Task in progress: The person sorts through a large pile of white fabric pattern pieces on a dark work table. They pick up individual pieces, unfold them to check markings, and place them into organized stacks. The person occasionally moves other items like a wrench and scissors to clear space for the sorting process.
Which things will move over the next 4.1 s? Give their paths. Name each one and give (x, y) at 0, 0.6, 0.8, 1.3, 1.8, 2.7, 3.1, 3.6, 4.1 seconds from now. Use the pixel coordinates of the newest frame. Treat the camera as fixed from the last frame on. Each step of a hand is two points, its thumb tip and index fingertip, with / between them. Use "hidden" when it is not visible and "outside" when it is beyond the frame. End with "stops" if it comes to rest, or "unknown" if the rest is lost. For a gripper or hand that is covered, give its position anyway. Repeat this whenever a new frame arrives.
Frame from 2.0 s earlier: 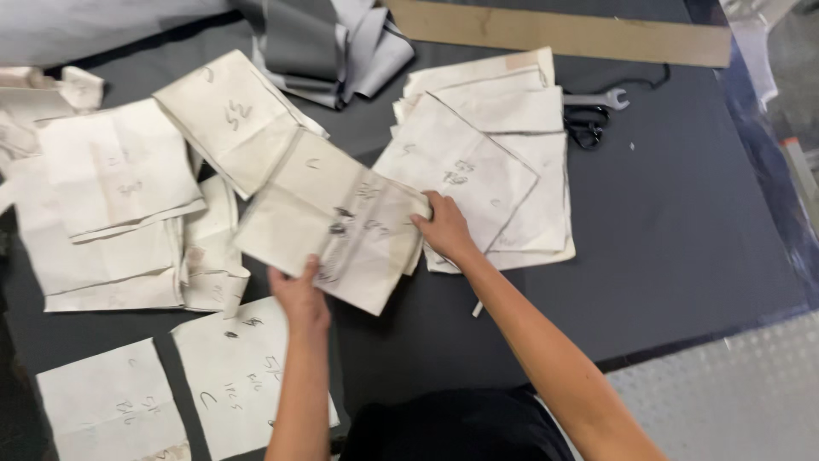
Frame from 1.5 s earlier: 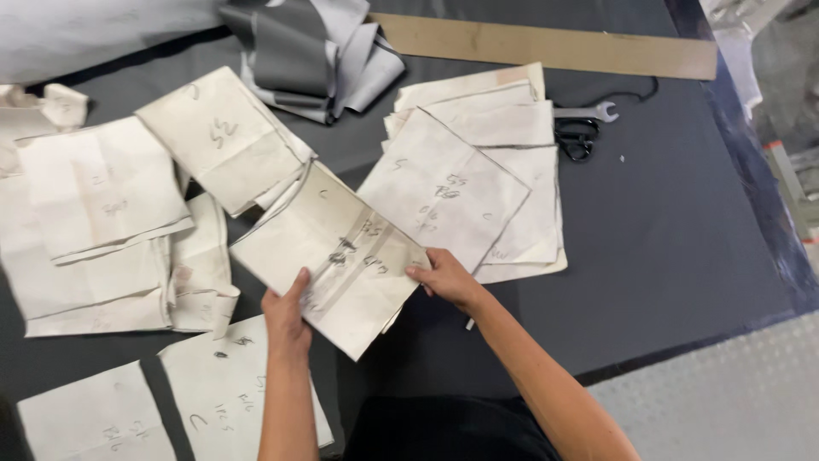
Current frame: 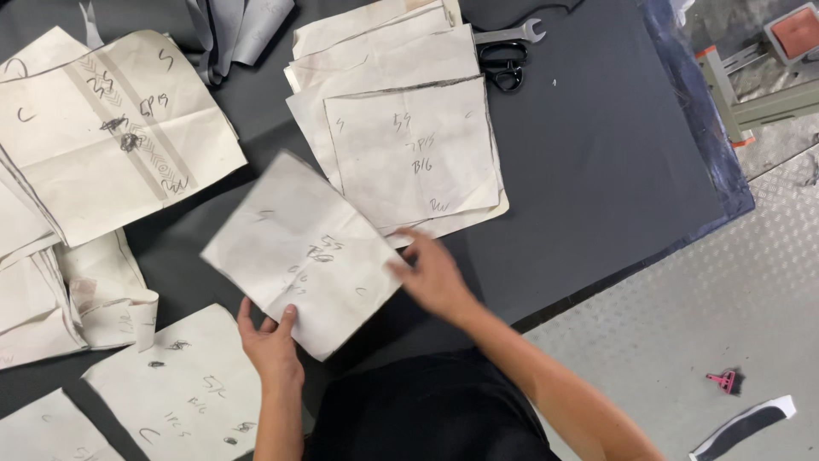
white square pattern piece marked BIG: (412, 151) (417, 143) (421, 146) (436, 156) (460, 184) (324, 257) (305, 275) (215, 259) (347, 148)
large cream rectangular pattern piece: (384, 77) (384, 77) (384, 77) (384, 77) (384, 77) (384, 77) (433, 136) (364, 133) (427, 125)
stack of cream pattern pieces: (390, 102) (390, 102) (390, 102) (390, 102) (390, 102) (390, 102) (390, 102) (390, 102) (414, 97)
left hand: (291, 304)/(249, 295) (290, 310)/(255, 299) (286, 309)/(253, 297) (277, 309)/(264, 297) (304, 306)/(282, 293) (308, 301)/(280, 291) (288, 308)/(249, 282) (190, 293)/(94, 229) (310, 186)/(272, 160)
right hand: (392, 259)/(406, 225) (494, 178)/(506, 175) (507, 169)/(512, 171) (518, 191)/(512, 189) (539, 206)/(533, 203) (409, 302)/(413, 292) (500, 143)/(535, 117) (446, 153)/(450, 150) (468, 128)/(489, 116)

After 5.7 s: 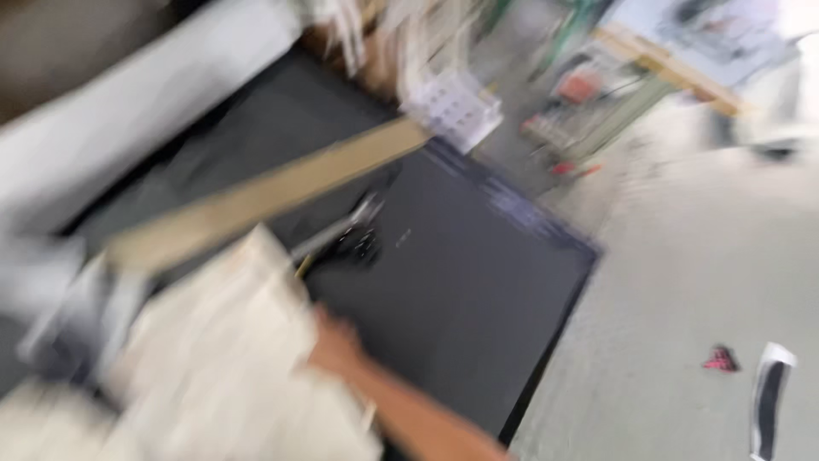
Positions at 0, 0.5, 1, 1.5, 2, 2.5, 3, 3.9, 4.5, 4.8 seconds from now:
stack of cream pattern pieces: (237, 359) (304, 288) (195, 261) outside outside outside stops
right hand: (316, 327)/(338, 285) (354, 300)/(364, 275) (349, 285)/(336, 275) outside/(77, 460) (245, 454)/(239, 438) (257, 449)/(248, 438) (258, 447)/(249, 436) outside outside outside

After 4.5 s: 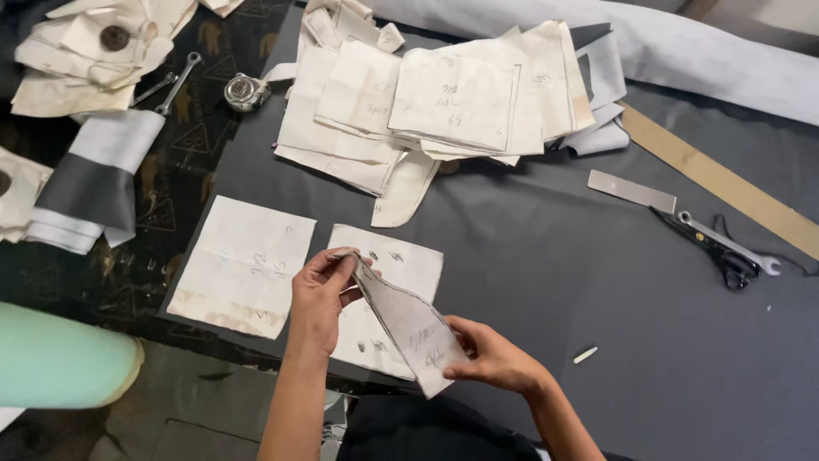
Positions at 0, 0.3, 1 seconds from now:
narrow tapered pattern piece: (409, 327) (383, 319) (385, 168)
left hand: (354, 256)/(361, 253) (304, 229)/(313, 236) (308, 171)/(291, 168)
right hand: (441, 375)/(432, 333) (428, 356)/(429, 358) (389, 162)/(395, 159)

